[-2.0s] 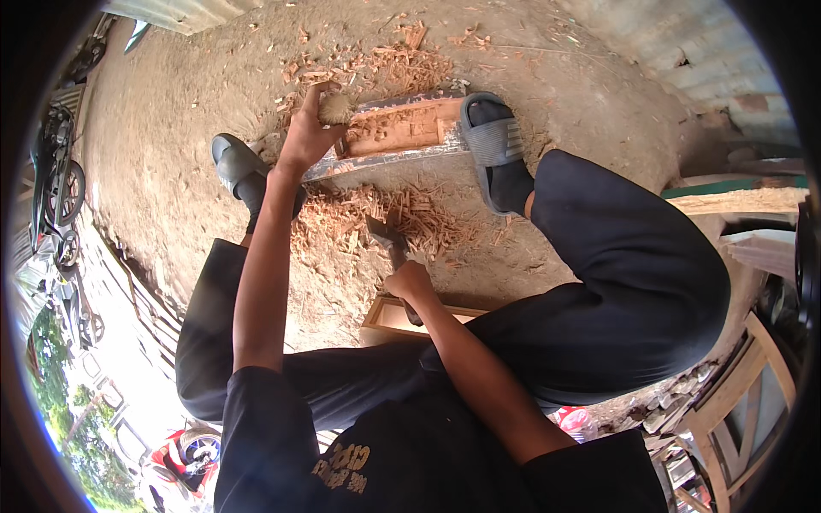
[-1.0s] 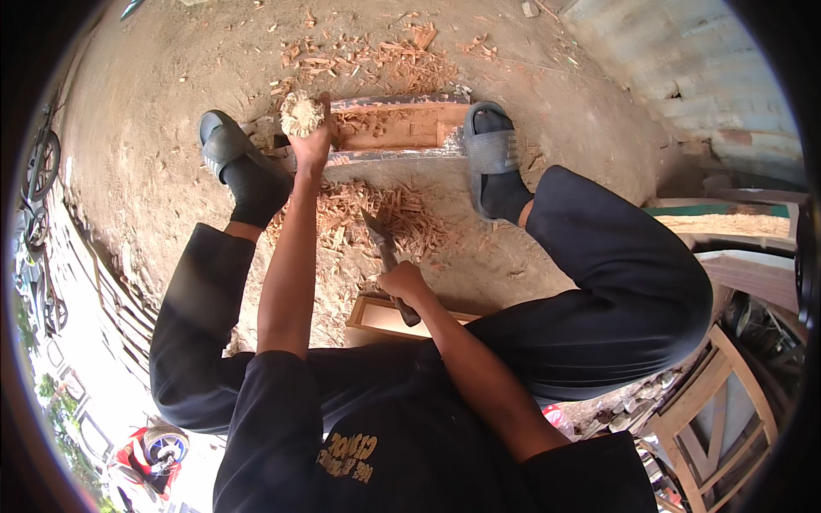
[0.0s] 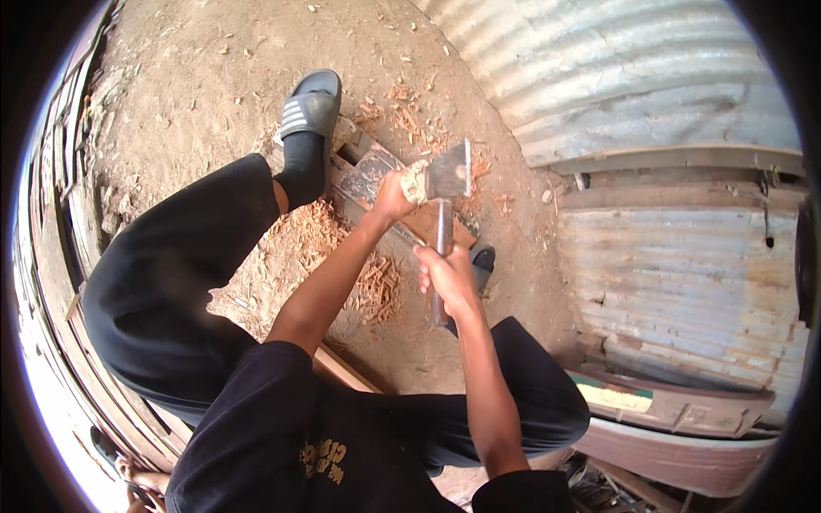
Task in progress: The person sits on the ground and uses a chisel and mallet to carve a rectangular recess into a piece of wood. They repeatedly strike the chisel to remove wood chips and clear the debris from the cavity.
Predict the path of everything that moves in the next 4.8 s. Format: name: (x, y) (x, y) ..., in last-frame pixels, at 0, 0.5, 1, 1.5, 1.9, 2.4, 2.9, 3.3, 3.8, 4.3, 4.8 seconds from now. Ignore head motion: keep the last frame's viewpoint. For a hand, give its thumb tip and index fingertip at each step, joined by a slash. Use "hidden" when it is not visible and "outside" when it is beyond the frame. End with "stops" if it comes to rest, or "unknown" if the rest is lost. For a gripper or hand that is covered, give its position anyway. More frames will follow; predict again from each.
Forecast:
chisel with frayed wooden handle: (410, 186) (416, 186) (415, 187) (403, 184) (397, 177) (349, 161) (406, 144) (426, 178) (400, 144) (416, 165) (353, 213)
hatchet with wooden handle: (444, 224) (434, 234) (601, 232) (649, 201) (447, 244) (394, 314) (380, 308) (385, 308) (387, 306) (389, 305) (432, 303)
left hand: (429, 185)/(428, 173) (431, 192)/(422, 166) (425, 191)/(418, 171) (415, 185)/(409, 166) (413, 184)/(413, 174) (349, 128)/(345, 141) (422, 126)/(415, 137) (444, 161)/(435, 171) (420, 132)/(416, 137) (439, 165)/(432, 169) (379, 224)/(375, 212)
right hand: (419, 242)/(422, 247) (406, 262)/(410, 270) (570, 205)/(551, 212) (625, 178)/(611, 182) (419, 261)/(422, 273) (374, 326)/(373, 332) (361, 320)/(361, 327) (365, 319)/(365, 327) (369, 317)/(367, 327) (369, 318)/(368, 326) (412, 305)/(407, 312)

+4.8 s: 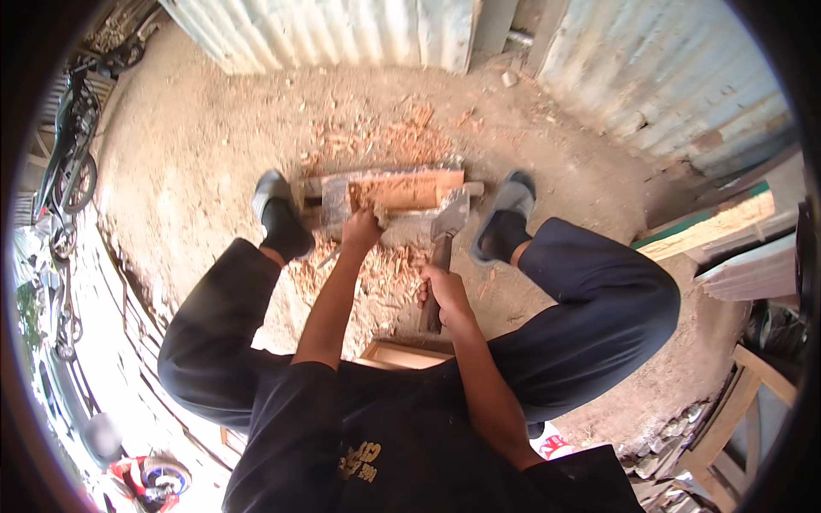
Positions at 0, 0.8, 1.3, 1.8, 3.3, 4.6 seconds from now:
chisel with frayed wooden handle: (355, 235) (368, 198) (359, 198) (376, 200) (367, 194) (349, 196)
hatchet with wooden handle: (441, 256) (458, 269) (436, 269) (439, 272) (388, 215) (463, 287)
wood block with rectangular recess: (387, 195) (397, 243) stops
left hand: (381, 225)/(372, 220) (391, 184)/(382, 187) (380, 188)/(371, 187) (398, 190)/(388, 185) (395, 190)/(384, 178) (370, 182)/(359, 179)
right hand: (424, 271)/(424, 279) (440, 278)/(440, 285) (421, 279)/(423, 287) (423, 287)/(427, 296) (383, 244)/(391, 250) (447, 299)/(450, 305)

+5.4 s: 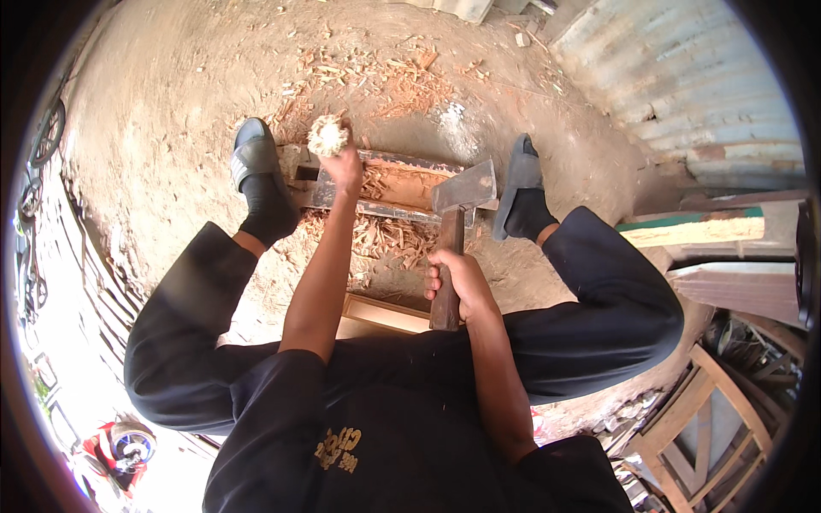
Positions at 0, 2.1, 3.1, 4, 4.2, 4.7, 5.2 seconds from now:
chisel with frayed wooden handle: (332, 141) (378, 147) (373, 143) (351, 150) (341, 143) (319, 147) (333, 132)
hatchet with wooden handle: (450, 239) (389, 173) outside (383, 180) (434, 218) (421, 227) (423, 227)
left hand: (349, 122)/(338, 121) (397, 142)/(380, 126) (387, 137)/(369, 123) (372, 138)/(368, 131) (362, 130)/(352, 128) (301, 117)/(307, 130) (335, 104)/(330, 114)
right hand: (434, 254)/(434, 261) (377, 202)/(391, 211) (268, 32)/(275, 66) (373, 203)/(381, 212) (413, 234)/(417, 244) (403, 243)/(406, 251) (404, 238)/(406, 246)

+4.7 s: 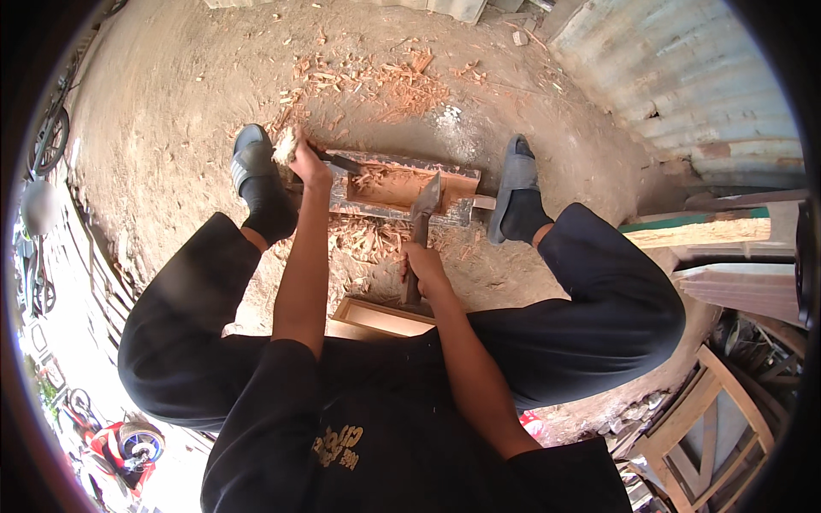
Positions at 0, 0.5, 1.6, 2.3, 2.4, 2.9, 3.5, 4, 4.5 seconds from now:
chisel with frayed wooden handle: (317, 155) (330, 140) (381, 168) (336, 148) (352, 138) (413, 170) (421, 182) stops
hatchet with wooden handle: (419, 232) (422, 232) (413, 233) (422, 232) (419, 232) (450, 235) (480, 226) stops
left hand: (299, 126)/(305, 138) (331, 113)/(326, 123) (390, 147)/(382, 140) (336, 118)/(337, 125) (361, 117)/(355, 115) (438, 179)/(437, 155) (443, 194)/(450, 170) (446, 199)/(449, 184) (448, 191)/(452, 171)
right hand: (402, 249)/(404, 256) (402, 244)/(405, 251) (395, 245)/(397, 252) (403, 244)/(404, 253) (401, 245)/(402, 253) (436, 234)/(438, 242) (482, 215)/(473, 222) stops

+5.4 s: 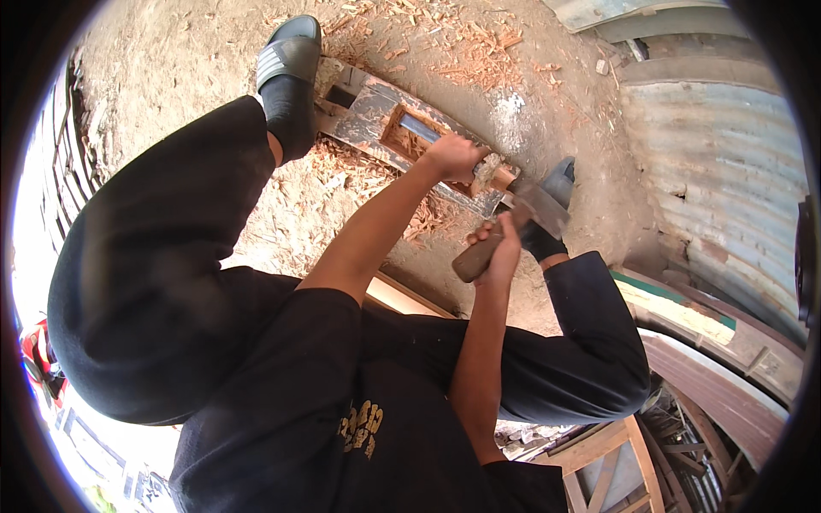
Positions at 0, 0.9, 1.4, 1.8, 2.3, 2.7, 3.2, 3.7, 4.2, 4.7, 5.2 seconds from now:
left hand: (468, 169)/(477, 154) (475, 173)/(486, 157) (473, 173)/(481, 159) (475, 169)/(486, 155) (470, 171)/(476, 156) (465, 172)/(470, 159) (464, 174)/(469, 160) (473, 170)/(478, 155) (464, 183)/(472, 167) (468, 185)/(476, 170) (472, 185)/(478, 172)
right hand: (508, 213)/(497, 217) (516, 214)/(504, 217) (501, 216)/(494, 220) (505, 213)/(497, 217) (497, 209)/(491, 214) (507, 209)/(499, 213) (512, 209)/(504, 213) (514, 211)/(503, 216) (506, 207)/(494, 211) (526, 214)/(514, 215) (515, 212)/(502, 214)

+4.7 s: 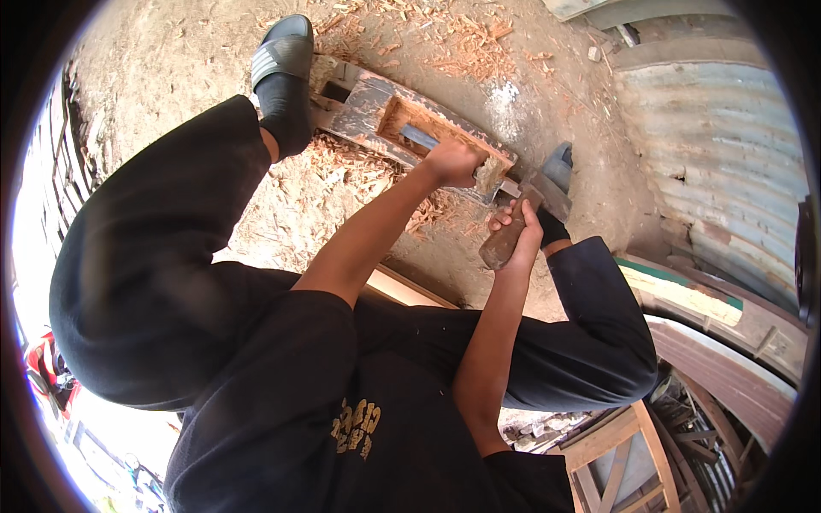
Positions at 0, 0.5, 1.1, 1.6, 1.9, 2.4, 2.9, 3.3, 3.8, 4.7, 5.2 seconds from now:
chisel with frayed wooden handle: (448, 154) (450, 155) (449, 152) (444, 154) (448, 155) (439, 150) (438, 151) (436, 150) (430, 149) (440, 144) (444, 142)
hatchet with wooden handle: (521, 214) (511, 211) (512, 212) (490, 218) (511, 227) (484, 219) (482, 224) (477, 222) (476, 216) (519, 228) (511, 216)
right hand: (527, 200)/(515, 202) (516, 198)/(503, 201) (519, 200)/(506, 202) (493, 203)/(482, 207) (516, 208)/(503, 212) (488, 205)/(479, 211) (485, 211)/(475, 216) (488, 212)/(479, 217) (474, 203)/(467, 208) (529, 210)/(519, 213) (517, 203)/(504, 205)

